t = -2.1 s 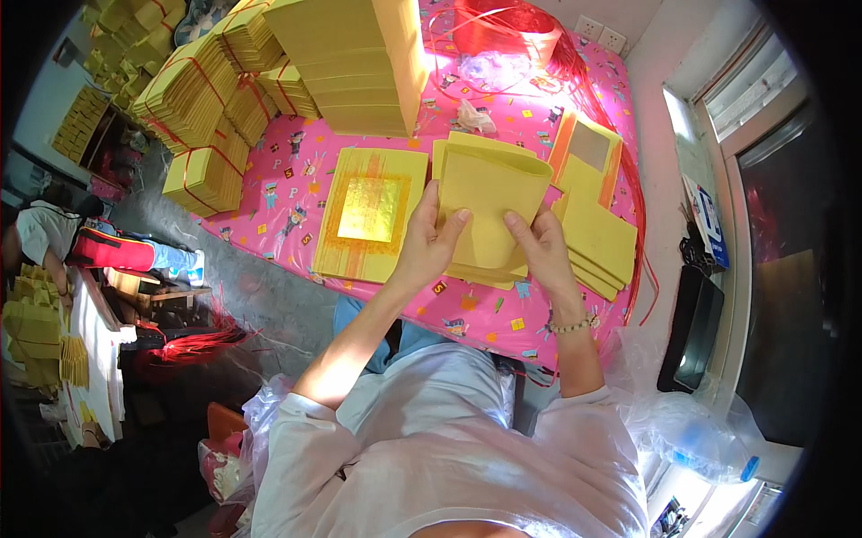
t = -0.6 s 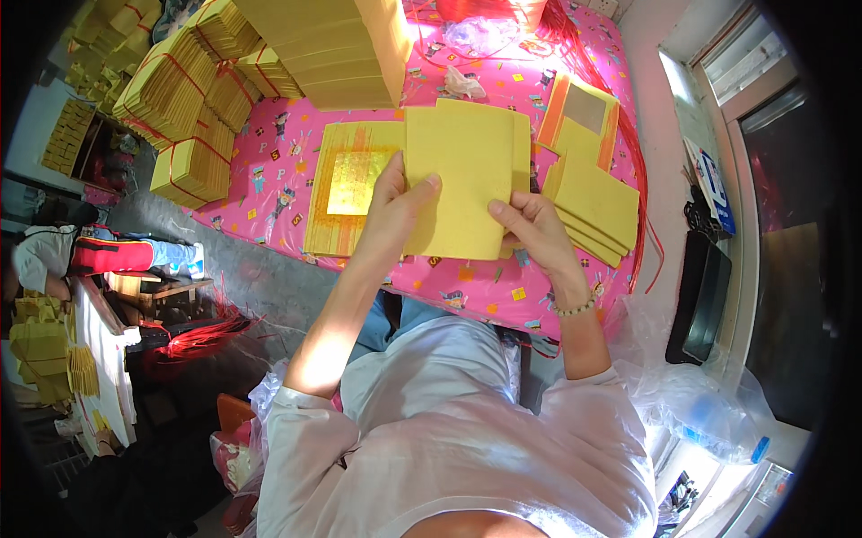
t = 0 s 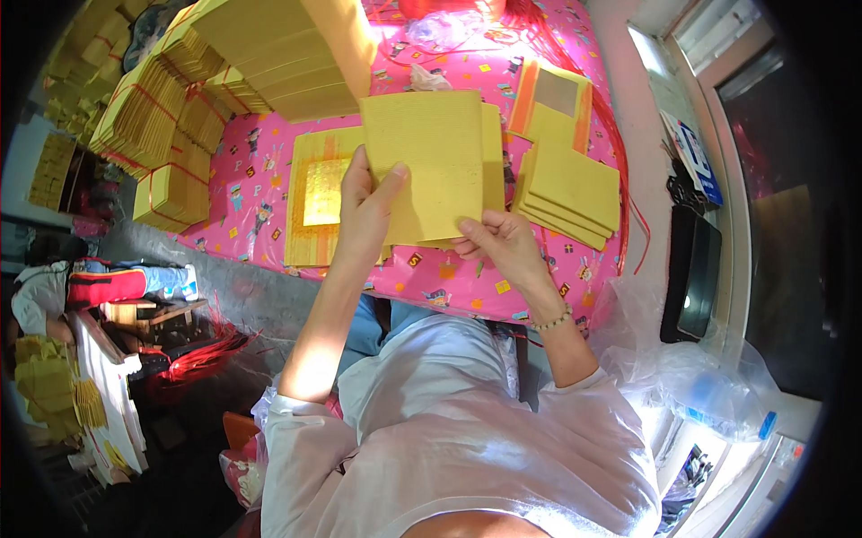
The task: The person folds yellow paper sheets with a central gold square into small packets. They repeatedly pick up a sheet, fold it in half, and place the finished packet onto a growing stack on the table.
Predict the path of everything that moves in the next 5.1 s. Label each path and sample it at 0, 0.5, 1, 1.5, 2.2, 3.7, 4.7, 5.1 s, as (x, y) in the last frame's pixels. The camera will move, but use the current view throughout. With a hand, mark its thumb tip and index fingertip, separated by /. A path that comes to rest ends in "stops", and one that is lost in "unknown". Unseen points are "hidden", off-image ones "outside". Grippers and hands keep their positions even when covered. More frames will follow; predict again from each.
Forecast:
yellow paper sheets with silver square: (426, 167) (459, 229) (560, 169) (572, 189) (574, 179) stops
yellow paper sheets with silver square: (493, 151) (493, 151) (493, 151) (493, 151) (493, 151) (433, 156) (429, 169) (430, 167)
left hand: (404, 165)/(400, 141) (434, 220)/(438, 188) (507, 164)/(492, 119) (533, 182)/(530, 144) (432, 227)/(439, 195) (449, 236)/(442, 193) (437, 182)/(427, 141) (431, 180)/(414, 143)
right hand: (463, 222)/(454, 225) (491, 226)/(490, 207) (594, 194)/(603, 183) (597, 211)/(611, 196) (501, 234)/(505, 216) (477, 213)/(484, 210) (523, 141)/(490, 126) (497, 166)/(479, 142)

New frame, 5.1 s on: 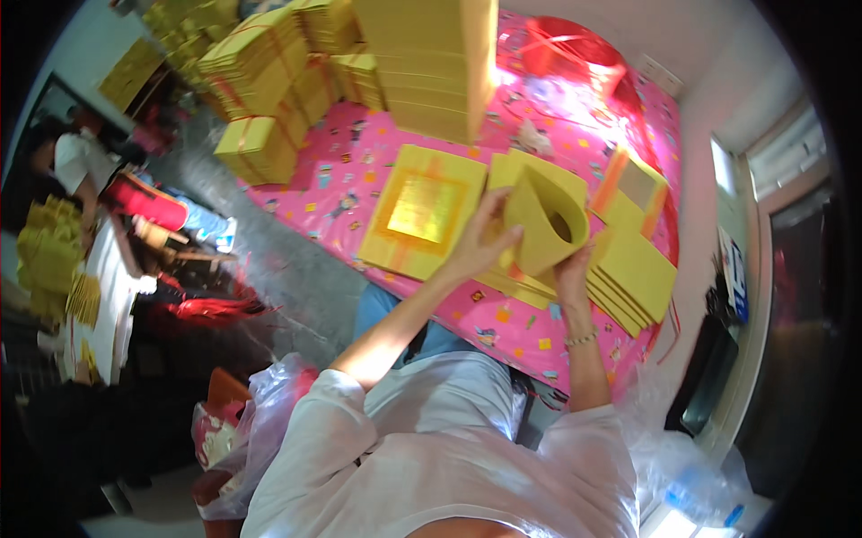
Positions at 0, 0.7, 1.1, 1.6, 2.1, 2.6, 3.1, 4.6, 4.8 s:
yellow paper sheets with silver square: (545, 222) (542, 227) (543, 227) (548, 225) (549, 221) (539, 227) (551, 237) (524, 263) (519, 267)
left hand: (521, 230)/(517, 192) (531, 212)/(536, 198) (532, 212)/(534, 199) (524, 230)/(528, 208) (531, 220)/(536, 200) (531, 221)/(534, 205) (540, 231)/(537, 202) (512, 255)/(512, 221) (510, 257)/(513, 220)
right hand: (578, 238)/(568, 211) (551, 221)/(556, 206) (555, 219)/(560, 205) (538, 245)/(556, 219) (545, 233)/(554, 215) (547, 223)/(548, 208) (549, 244)/(572, 212) (565, 233)/(553, 224) (569, 235)/(556, 228)

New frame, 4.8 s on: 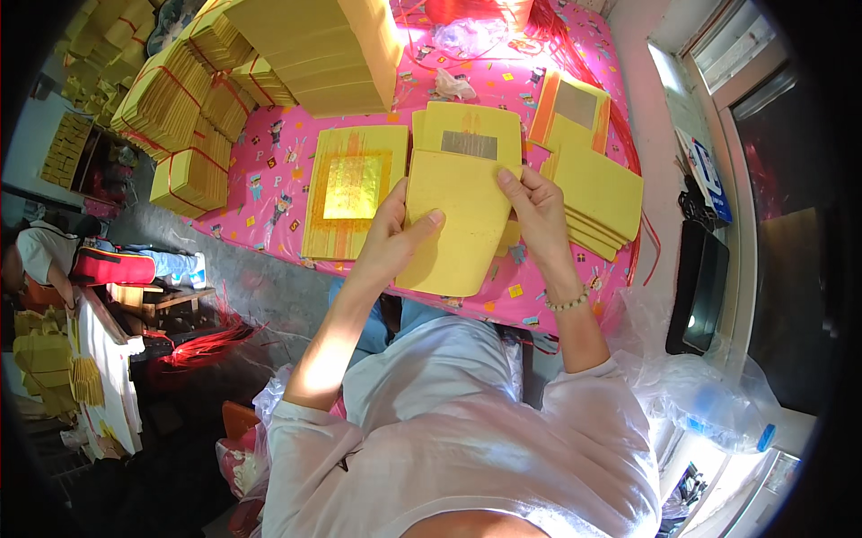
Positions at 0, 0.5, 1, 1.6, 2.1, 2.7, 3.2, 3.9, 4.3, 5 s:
yellow paper sheets with silver square: (455, 222) (450, 222) (460, 206) (472, 201) (474, 220) (567, 178) (585, 197) (596, 186) stops
yellow paper sheets with silver square: (470, 143) (470, 143) (470, 143) (470, 143) (470, 143) (470, 143) (470, 143) (470, 143) (470, 143) (465, 164)
left hand: (444, 214)/(439, 175) (436, 208)/(431, 173) (447, 191)/(445, 164) (456, 189)/(449, 163) (462, 205)/(458, 166) (504, 163)/(502, 139) (550, 176)/(542, 153) (454, 220)/(458, 192) (439, 235)/(444, 209) (443, 227)/(437, 208)
right hand: (501, 174)/(487, 170) (480, 219)/(470, 221) (493, 224)/(481, 229) (485, 250)/(478, 250) (508, 233)/(504, 232) (606, 195)/(622, 186) (609, 221)/(635, 209) (539, 220)/(545, 208) (489, 238)/(495, 221) (489, 223)/(495, 222)

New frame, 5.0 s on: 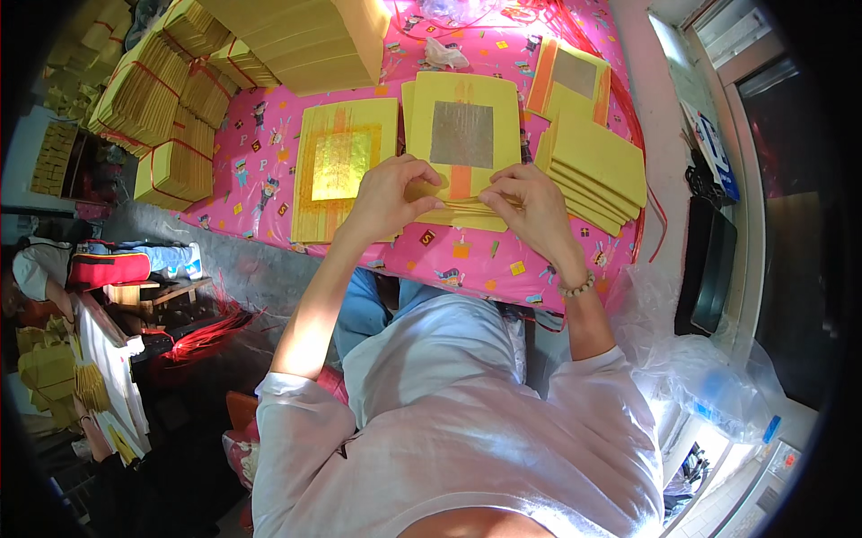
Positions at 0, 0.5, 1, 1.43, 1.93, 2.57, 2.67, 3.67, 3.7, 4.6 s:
yellow paper sheets with silver square: (462, 136) (464, 135) (451, 123) (441, 150) (472, 148) (466, 138) (463, 136) (473, 139) stops
left hand: (439, 203)/(432, 183) (447, 201)/(445, 172) (420, 153)/(417, 138) (397, 176)/(388, 147) (453, 165)/(439, 103) (448, 151)/(433, 110) (447, 149)/(432, 107) (453, 144)/(446, 116) (451, 147)/(444, 120) (456, 134)/(455, 116)
right hand: (488, 197)/(494, 196) (493, 201)/(496, 186) (491, 151)/(529, 104) (497, 134)/(527, 87) (503, 116)/(456, 97) (471, 167)/(484, 125) (471, 160)/(485, 122) (482, 155)/(499, 120) (481, 158)/(498, 123) (477, 143)/(485, 119)

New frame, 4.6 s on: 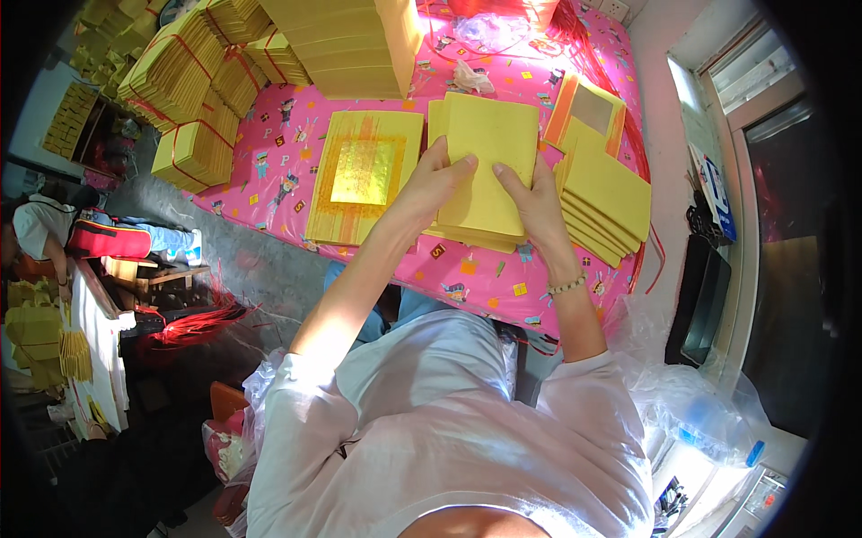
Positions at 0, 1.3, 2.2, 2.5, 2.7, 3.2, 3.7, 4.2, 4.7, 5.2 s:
yellow paper sheets with silver square: (488, 164) (499, 168) (488, 167) (485, 181) (483, 188) (475, 202) (494, 206) (519, 161) (543, 131) (529, 121)
left hand: (478, 156)/(478, 139) (480, 170)/(473, 143) (474, 160)/(471, 135) (467, 173)/(464, 148) (465, 178)/(462, 153) (455, 188)/(454, 166) (472, 206)/(458, 180) (477, 204)/(453, 181) (500, 197)/(466, 163) (497, 196)/(459, 159)
right hand: (497, 166)/(506, 145) (506, 182)/(511, 152) (505, 167)/(502, 149) (509, 172)/(496, 163) (512, 169)/(501, 159) (513, 163)/(502, 159) (547, 177)/(535, 168) (563, 179)/(553, 172) (592, 177)/(584, 171) (590, 180)/(580, 172)

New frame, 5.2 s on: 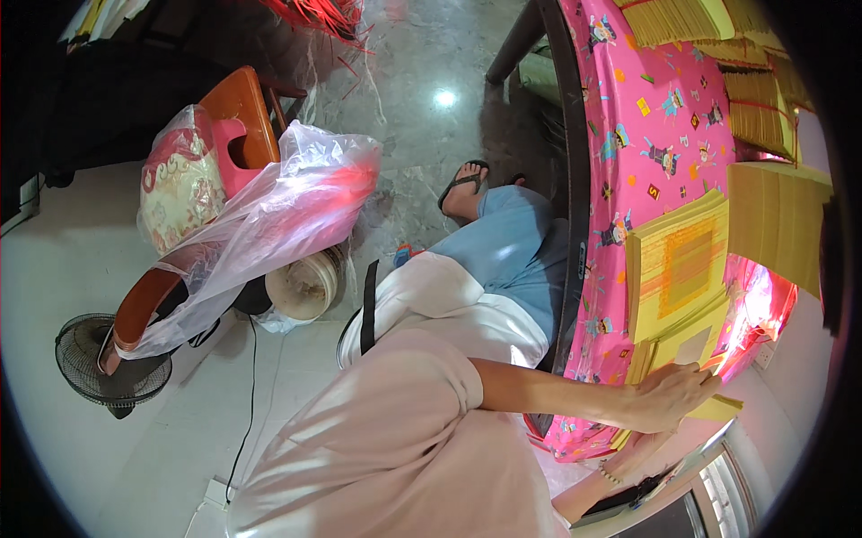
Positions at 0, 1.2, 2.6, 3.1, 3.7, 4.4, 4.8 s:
yellow paper sheets with silver square: (715, 408) (695, 390) (654, 421) (663, 433) (666, 444) stops
left hand: (678, 413)/(704, 385) (700, 373)/(713, 358) (668, 395)/(690, 377) (676, 400)/(687, 388) (637, 350)/(659, 359) stops
right hand: (673, 433)/(672, 410) (652, 403)/(645, 393) (634, 435)/(637, 450) (639, 448)/(644, 454) (635, 390)/(648, 389) (647, 388)/(646, 382) (647, 387)/(645, 381)

